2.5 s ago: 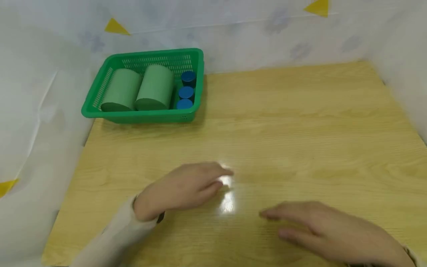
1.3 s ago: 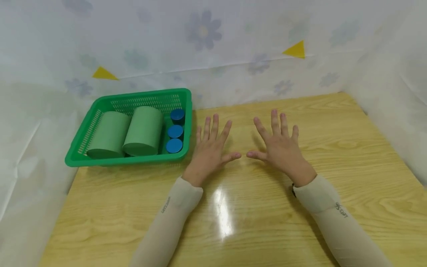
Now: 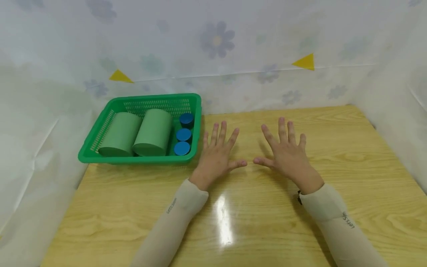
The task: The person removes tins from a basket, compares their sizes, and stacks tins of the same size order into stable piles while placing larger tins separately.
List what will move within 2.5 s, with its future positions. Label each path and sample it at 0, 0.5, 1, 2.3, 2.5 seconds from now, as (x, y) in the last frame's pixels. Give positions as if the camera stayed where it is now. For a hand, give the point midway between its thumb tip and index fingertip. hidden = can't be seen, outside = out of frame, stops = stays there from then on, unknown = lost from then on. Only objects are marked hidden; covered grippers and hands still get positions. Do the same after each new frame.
left hand: (245, 145) (244, 143) (215, 134) (101, 135) (99, 137)

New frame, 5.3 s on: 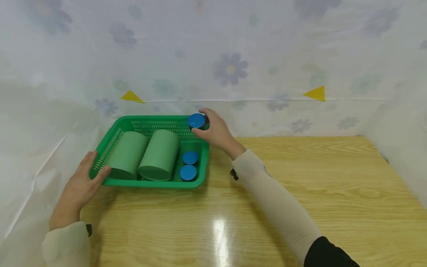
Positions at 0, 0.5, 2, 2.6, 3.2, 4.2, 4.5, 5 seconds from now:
small blue round tin: (196, 122) (205, 126) (262, 138) (266, 143) (266, 148) stops
right hand: (197, 120) (205, 124) (261, 136) (265, 141) (265, 145) (266, 139) (257, 135) (226, 136)

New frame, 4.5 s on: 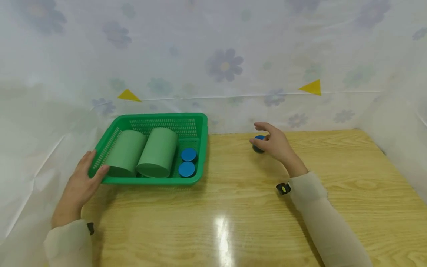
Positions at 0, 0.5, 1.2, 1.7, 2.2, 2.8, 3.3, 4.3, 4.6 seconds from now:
small blue round tin: (189, 155) (189, 155) (189, 155) (189, 155) (185, 156) (182, 151) (182, 138) (245, 130) (261, 127)
right hand: (254, 131) (223, 133) (187, 139) (185, 147) (184, 150) (186, 153) (181, 137) (244, 128) (261, 125)

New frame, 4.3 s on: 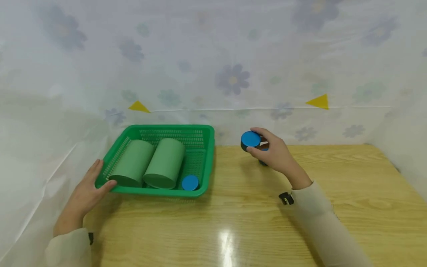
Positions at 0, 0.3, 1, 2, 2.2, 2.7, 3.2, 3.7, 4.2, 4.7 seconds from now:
small blue round tin: (251, 142) (268, 139) (270, 148) stops
right hand: (251, 139) (268, 137) (271, 145) (269, 145) (269, 146) (270, 140) (245, 139) (205, 152) (182, 169) (182, 168)

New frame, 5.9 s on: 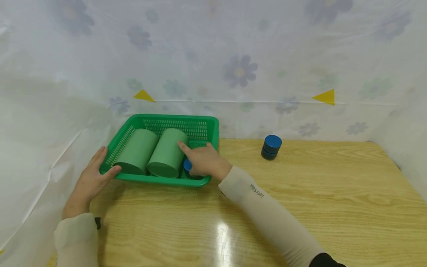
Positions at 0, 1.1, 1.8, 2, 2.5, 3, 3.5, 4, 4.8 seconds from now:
small blue round tin: (189, 167) (185, 152) (188, 144) (190, 141) (205, 136) (237, 134) (275, 126) (276, 132) (275, 134)
right hand: (185, 157) (184, 147) (189, 141) (190, 139) (205, 133) (238, 132) (276, 124) (278, 129) (277, 131)

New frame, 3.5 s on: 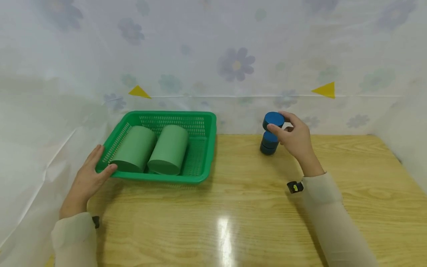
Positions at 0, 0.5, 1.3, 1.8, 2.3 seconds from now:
right hand: (275, 119) (277, 124) (276, 127) (276, 126) (279, 112)

